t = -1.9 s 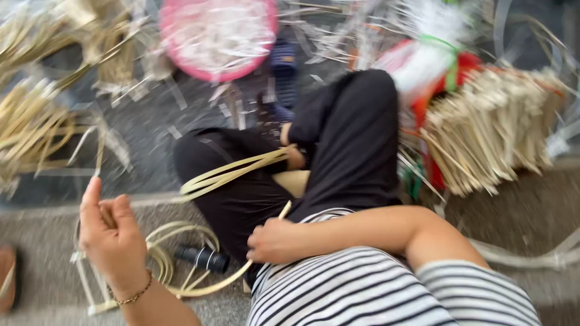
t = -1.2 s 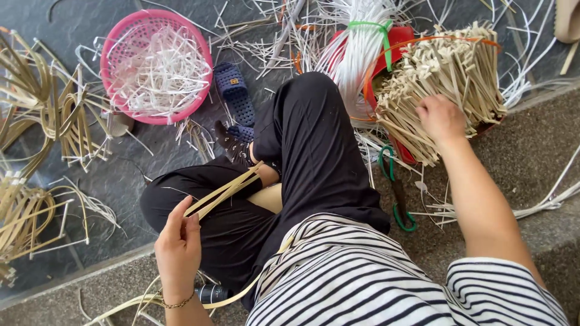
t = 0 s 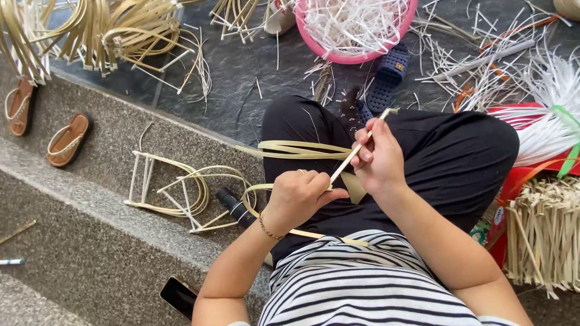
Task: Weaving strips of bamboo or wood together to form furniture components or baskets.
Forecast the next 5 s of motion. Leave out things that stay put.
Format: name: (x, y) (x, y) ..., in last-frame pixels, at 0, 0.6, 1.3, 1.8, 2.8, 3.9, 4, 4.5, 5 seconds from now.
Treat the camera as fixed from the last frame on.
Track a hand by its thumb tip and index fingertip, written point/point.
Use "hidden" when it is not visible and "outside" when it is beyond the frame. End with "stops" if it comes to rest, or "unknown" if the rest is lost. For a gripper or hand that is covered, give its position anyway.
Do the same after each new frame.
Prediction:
long curved bamboo strip: (246, 199) (247, 196) (250, 200) (225, 195) (251, 210) (253, 183) (254, 182) (281, 170) (278, 171)
short bamboo stick with bent ends: (357, 149) (353, 186) (381, 179) (390, 192) (374, 174) (355, 193) (355, 193) (360, 197) (358, 191)
left hand: (346, 196)/(320, 192) (334, 168)/(334, 141) (268, 151)/(277, 137) (207, 126)/(213, 115) (268, 121)/(272, 111) (356, 164)/(360, 156) (355, 165)/(360, 158) (355, 171)/(360, 162) (346, 163)/(351, 157)
right hand: (380, 121)/(370, 127) (342, 169)/(334, 173) (386, 169)/(378, 173) (361, 205)/(365, 196) (377, 156)/(368, 166) (344, 186)/(350, 193) (344, 186)/(351, 195) (341, 186)/(342, 195) (510, 119)/(507, 117)

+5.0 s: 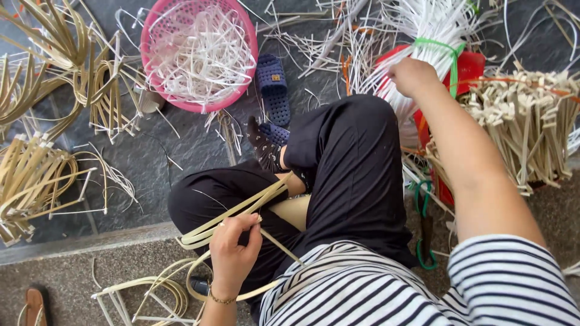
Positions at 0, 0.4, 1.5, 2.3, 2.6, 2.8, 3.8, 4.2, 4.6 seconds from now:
long curved bamboo strip: (188, 283) (183, 286) (165, 313) (168, 315) (174, 303) (172, 307) (169, 304) (170, 303) (173, 301)
short bamboo stick with bent ends: (279, 245) (274, 241) (253, 254) (262, 261) (270, 252) stops
white plastic binding strip: hidden hidden hidden (279, 131) (312, 150) (317, 166) (329, 206) (326, 204) (324, 204)
left hand: (256, 225)/(255, 219) (251, 222)/(250, 217) (240, 236)/(236, 235) (248, 231)/(245, 228) (260, 228)/(257, 216) (260, 227)/(257, 217) (261, 225)/(262, 210) stops
right hand: (392, 78)/(390, 75) (396, 83)/(396, 84) (162, 116)/(154, 102) (365, 75)/(368, 84) (292, 194)/(285, 187) (282, 218)/(276, 212) (271, 230)/(263, 233) (266, 232)/(260, 235) (267, 233)/(260, 235)

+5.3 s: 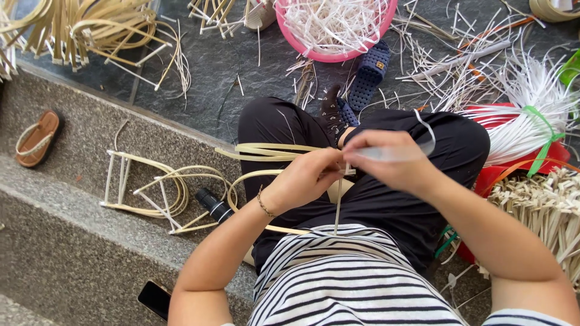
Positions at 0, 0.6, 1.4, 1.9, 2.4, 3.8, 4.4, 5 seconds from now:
long curved bamboo strip: (230, 197) (225, 195) (226, 201) (225, 204) (225, 206) (222, 205) (227, 216) (221, 224)
short bamboo stick with bent ends: (339, 202) (333, 201) (333, 201) (335, 204) (338, 204) (332, 204) (344, 215) (337, 214)
white plastic binding strip: (412, 153) (332, 118) (336, 124) (363, 166) (382, 133) (348, 141) (347, 178) (363, 185)
left hand: (342, 177)/(348, 169) (330, 175)/(339, 166) (335, 174)/(336, 170) (335, 174)/(340, 166) (349, 176)/(347, 171) (329, 174)/(339, 166) (345, 200)/(349, 193) (335, 195)/(339, 185)
right hand: (349, 161)/(349, 158) (337, 187)/(335, 160) (350, 173)/(341, 156) (349, 194)/(348, 196) (358, 179)/(369, 175) (343, 171)/(342, 172) (343, 167)/(347, 168) (336, 173)/(341, 178)

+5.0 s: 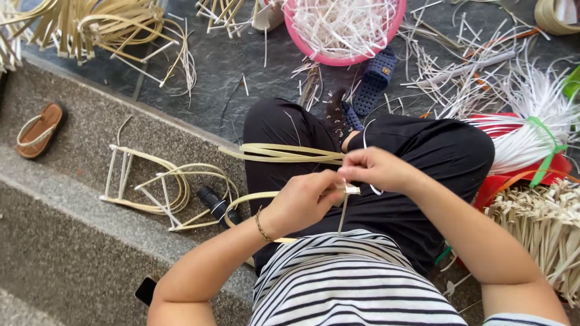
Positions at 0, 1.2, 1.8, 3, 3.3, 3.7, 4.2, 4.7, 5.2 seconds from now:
long curved bamboo strip: (227, 217) (227, 202) (226, 212) (238, 204) (234, 236) (239, 250) (241, 219) (262, 217) (267, 225)
short bamboo stick with bent ends: (343, 212) (328, 198) (340, 209) (343, 205) (330, 204) (359, 179) (383, 162) (354, 176) (359, 198)
white plastic binding strip: (370, 184) (447, 156) (357, 118) (353, 157) (454, 169) (409, 121) (387, 154) (400, 177) (434, 159)
left hand: (341, 192)/(346, 182) (324, 176)/(326, 171) (337, 189)/(331, 185) (335, 183)/(342, 170) (327, 177)/(324, 170) (326, 164)/(334, 162) (321, 145)/(312, 141) (308, 165)/(299, 161) (316, 182)/(307, 178)

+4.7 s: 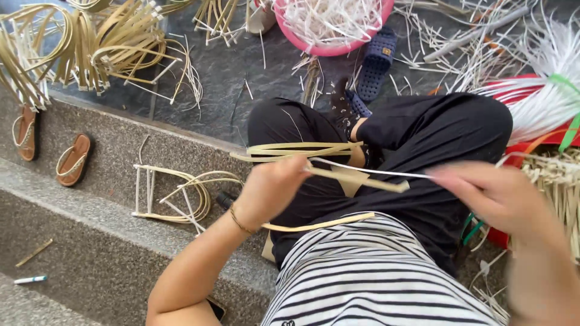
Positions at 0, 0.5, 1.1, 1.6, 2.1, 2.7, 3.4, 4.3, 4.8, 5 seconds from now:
long curved bamboo strip: (267, 226) (272, 234) (252, 232) (252, 232) (251, 236) (251, 231) (250, 238) (309, 232) (260, 240) (253, 240)
short bamboo stick with bent ends: (355, 178) (362, 200) (356, 190) (362, 194) (365, 208) (355, 179) (346, 189) (356, 233) (361, 205) (362, 193)
white plastic binding strip: (408, 175) (437, 154) (434, 196) (448, 209) (498, 245) (448, 203) (426, 210) (411, 201) (431, 215) (334, 214)
left hand: (308, 172)/(299, 169) (317, 188)/(309, 185) (313, 190)/(307, 185) (317, 192)/(308, 189) (320, 196)/(314, 194) (318, 184)/(313, 185) (315, 188)/(307, 185) (318, 216)/(306, 215) (327, 207)/(313, 198) (328, 197)/(318, 192)
right hand: (448, 189)/(440, 182) (338, 179)/(341, 183) (341, 219)/(332, 222) (337, 236)/(322, 236) (329, 221)/(319, 224) (343, 218)/(340, 222) (335, 223)/(323, 210) (336, 192)/(350, 201) (354, 183)/(348, 190) (345, 240)/(336, 240)

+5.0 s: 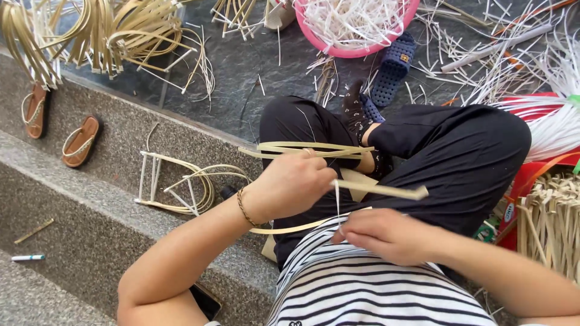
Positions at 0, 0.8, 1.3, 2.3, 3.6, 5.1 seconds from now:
long curved bamboo strip: (256, 231) (254, 235) (254, 236) (271, 233) (273, 232) (234, 208)
short bamboo stick with bent ends: (367, 188) (360, 191) (357, 196) (350, 194) (349, 190) (340, 190)
white plastic binding strip: (338, 208) (337, 203) (428, 226) (368, 189) (474, 211) (347, 205)
left hand: (333, 191)/(323, 185) (330, 197)/(319, 193) (328, 198)/(319, 195) (332, 192)/(321, 193) (331, 190)/(321, 191) (330, 196)/(321, 197)
right hand: (348, 235)/(338, 234) (354, 223)/(343, 220) (342, 224)/(340, 223) (371, 189)/(361, 192) (358, 219)/(351, 217) (364, 221)/(354, 222)

